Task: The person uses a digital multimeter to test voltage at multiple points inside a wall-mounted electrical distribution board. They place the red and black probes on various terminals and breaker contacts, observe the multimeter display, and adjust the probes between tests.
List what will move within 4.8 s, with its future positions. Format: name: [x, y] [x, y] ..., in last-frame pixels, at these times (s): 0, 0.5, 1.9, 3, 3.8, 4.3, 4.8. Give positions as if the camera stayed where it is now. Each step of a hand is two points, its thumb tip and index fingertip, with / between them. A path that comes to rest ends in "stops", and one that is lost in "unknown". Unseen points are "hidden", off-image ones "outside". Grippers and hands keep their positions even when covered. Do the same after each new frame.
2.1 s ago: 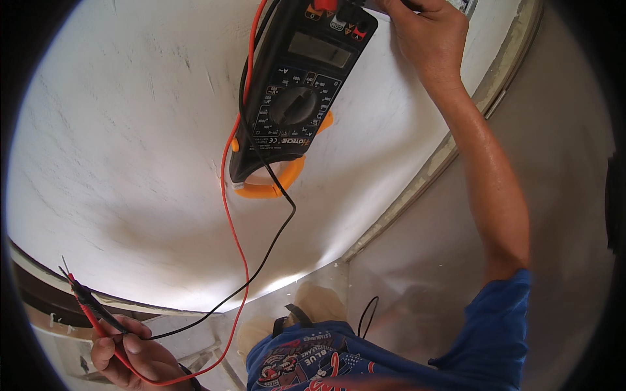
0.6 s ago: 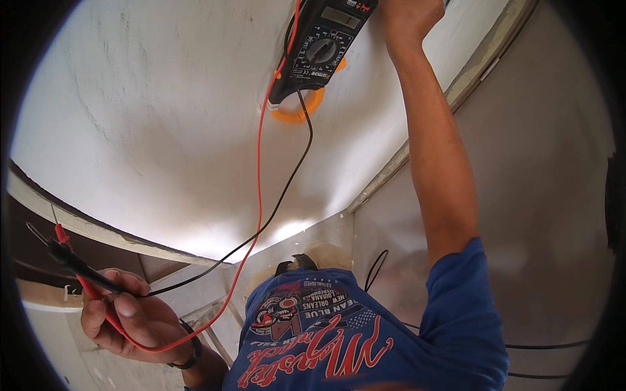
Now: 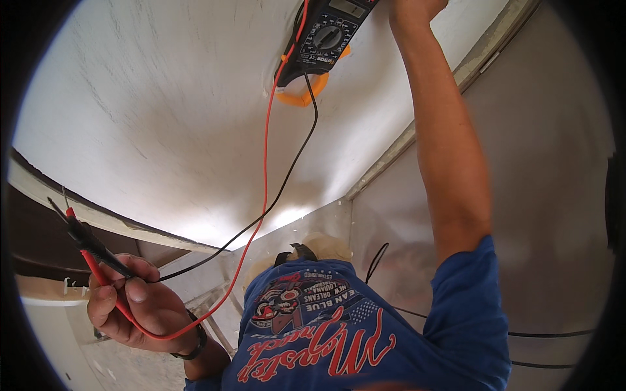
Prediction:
red test probe: [90, 259] [67, 249] [51, 212] [60, 181] [80, 160] stops
black test probe: [95, 246] [89, 237] [83, 203] [107, 175] [136, 159] [127, 157] [126, 157]
left hand: [133, 288]/[105, 284] [122, 294]/[93, 294] [103, 266]/[72, 268] [115, 247]/[80, 247] [134, 229]/[101, 221] [131, 229]/[97, 220] [129, 222]/[95, 214]

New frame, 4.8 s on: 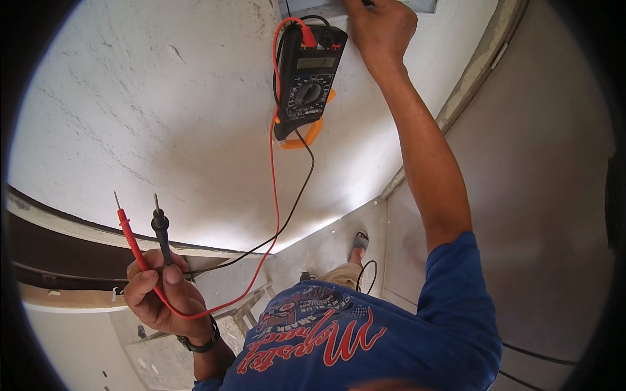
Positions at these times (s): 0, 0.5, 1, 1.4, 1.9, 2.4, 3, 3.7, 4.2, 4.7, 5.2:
red test probe: [130, 238] [130, 235] [130, 235] [131, 231] [134, 234] [133, 234] [133, 237] [237, 182] [364, 132] [353, 22] outside
black test probe: [161, 233] [163, 231] [165, 233] [165, 228] [166, 228] [168, 230] [168, 233] [341, 180] [395, 87] [374, 19] [368, 12]
left hand: [172, 272]/[149, 271] [170, 268]/[149, 269] [170, 270]/[152, 269] [172, 269]/[152, 267] [173, 270]/[153, 268] [174, 270]/[153, 269] [176, 272]/[155, 273] [295, 234]/[283, 246] [392, 194]/[403, 171] [372, 94]/[399, 42] [343, 17]/outside
right hand: outside outside outside outside outside outside outside/[354, 0] [311, 192]/[334, 187] [366, 117]/[399, 87] [356, 27]/[371, 6] [350, 16]/outside

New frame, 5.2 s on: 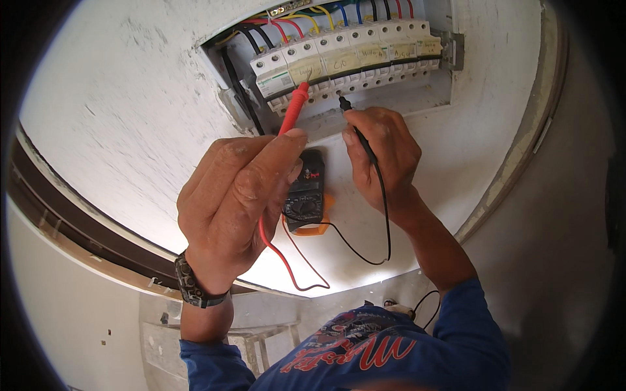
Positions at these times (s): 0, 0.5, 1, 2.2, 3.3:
red test probe: [292, 112] [312, 61] hidden hidden [318, 55]
left hand: [294, 172]/[298, 135] [304, 98]/[320, 71] [334, 75]/[344, 61] [328, 84]/[354, 67] [304, 82]/[318, 66]
right hand: [345, 131]/[352, 115] [346, 131]/[355, 114] [349, 125]/[354, 113] [361, 131]/[363, 121] [346, 135]/[361, 123]

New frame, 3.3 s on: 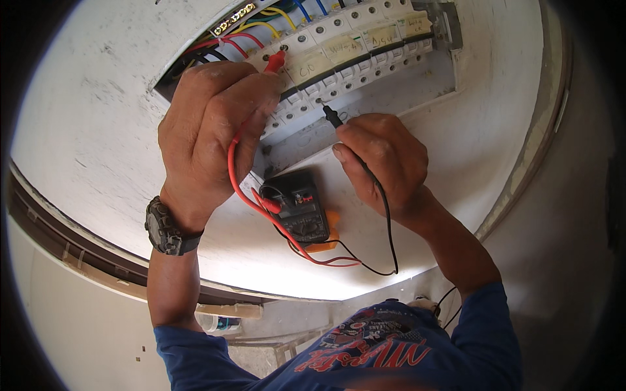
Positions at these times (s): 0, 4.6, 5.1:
black test probe: [342, 132] hidden [394, 98]
right hand: [335, 147]/[345, 132] [374, 94]/[384, 94] [367, 101]/[379, 106]

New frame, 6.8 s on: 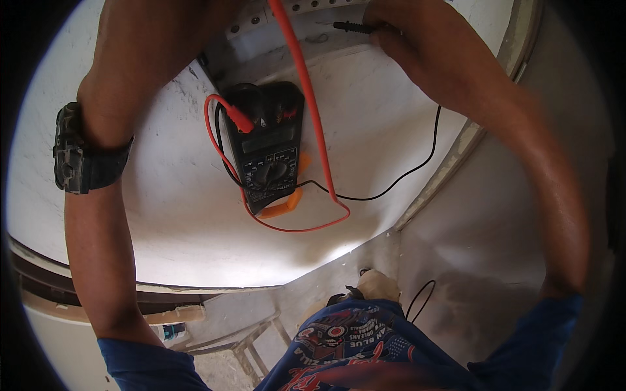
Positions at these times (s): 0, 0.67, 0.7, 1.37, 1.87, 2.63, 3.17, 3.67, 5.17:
red test probe: hidden hidden hidden hidden hidden hidden outside outside [330, 232]
black test probe: [364, 28] [354, 32] [354, 32] [328, 36] [342, 50] [338, 41] [350, 68] [461, 75] [373, 208]
small bent piece of thin wire: [318, 38] hidden hidden hidden hidden hidden [332, 27] [379, 38] hidden
left hand: outside outside outside outside outside outside outside [279, 28]/outside [335, 260]/[352, 248]
right hand: [385, 36]/[386, 34] [360, 33]/[341, 20] [361, 34]/[342, 21] [350, 33]/[343, 34] [363, 38]/[350, 27] [350, 44]/[336, 28] [351, 58]/[340, 35] [399, 57]/[408, 40] [381, 208]/[352, 197]

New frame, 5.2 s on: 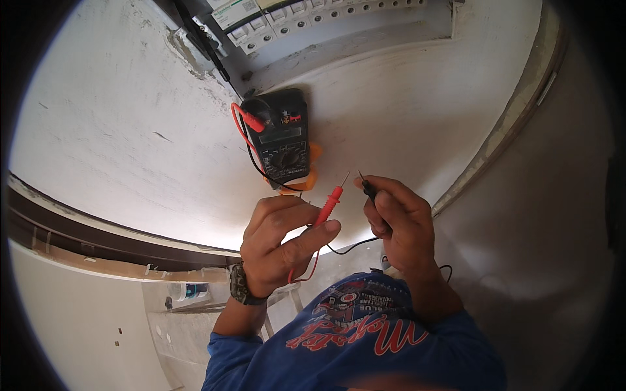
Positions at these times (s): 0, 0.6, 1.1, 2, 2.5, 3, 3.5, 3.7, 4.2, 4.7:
red test probe: [328, 208] [332, 224] [331, 218] [241, 27] outside outside outside outside outside outside
black test probe: [372, 194] [355, 204] [360, 200] [393, 169] [431, 136] [416, 106] [361, 74] [341, 71] [359, 38] [386, 9]
left hand: [332, 233]/[341, 223] [331, 247]/[343, 239] [330, 244]/[342, 229] [252, 75]/[271, 29] [253, 37]/outside [256, 27]/outside [275, 28]/outside [279, 31]/outside [249, 54]/outside [189, 76]/[184, 54]
right hand: [378, 194]/[355, 182] [361, 202]/[343, 193] [367, 204]/[351, 190] [403, 191]/[386, 186] [416, 175]/[424, 138] [397, 140]/[410, 98] [332, 83]/[348, 43] [326, 70]/[338, 29] [327, 32]/[339, 4] [354, 3]/outside

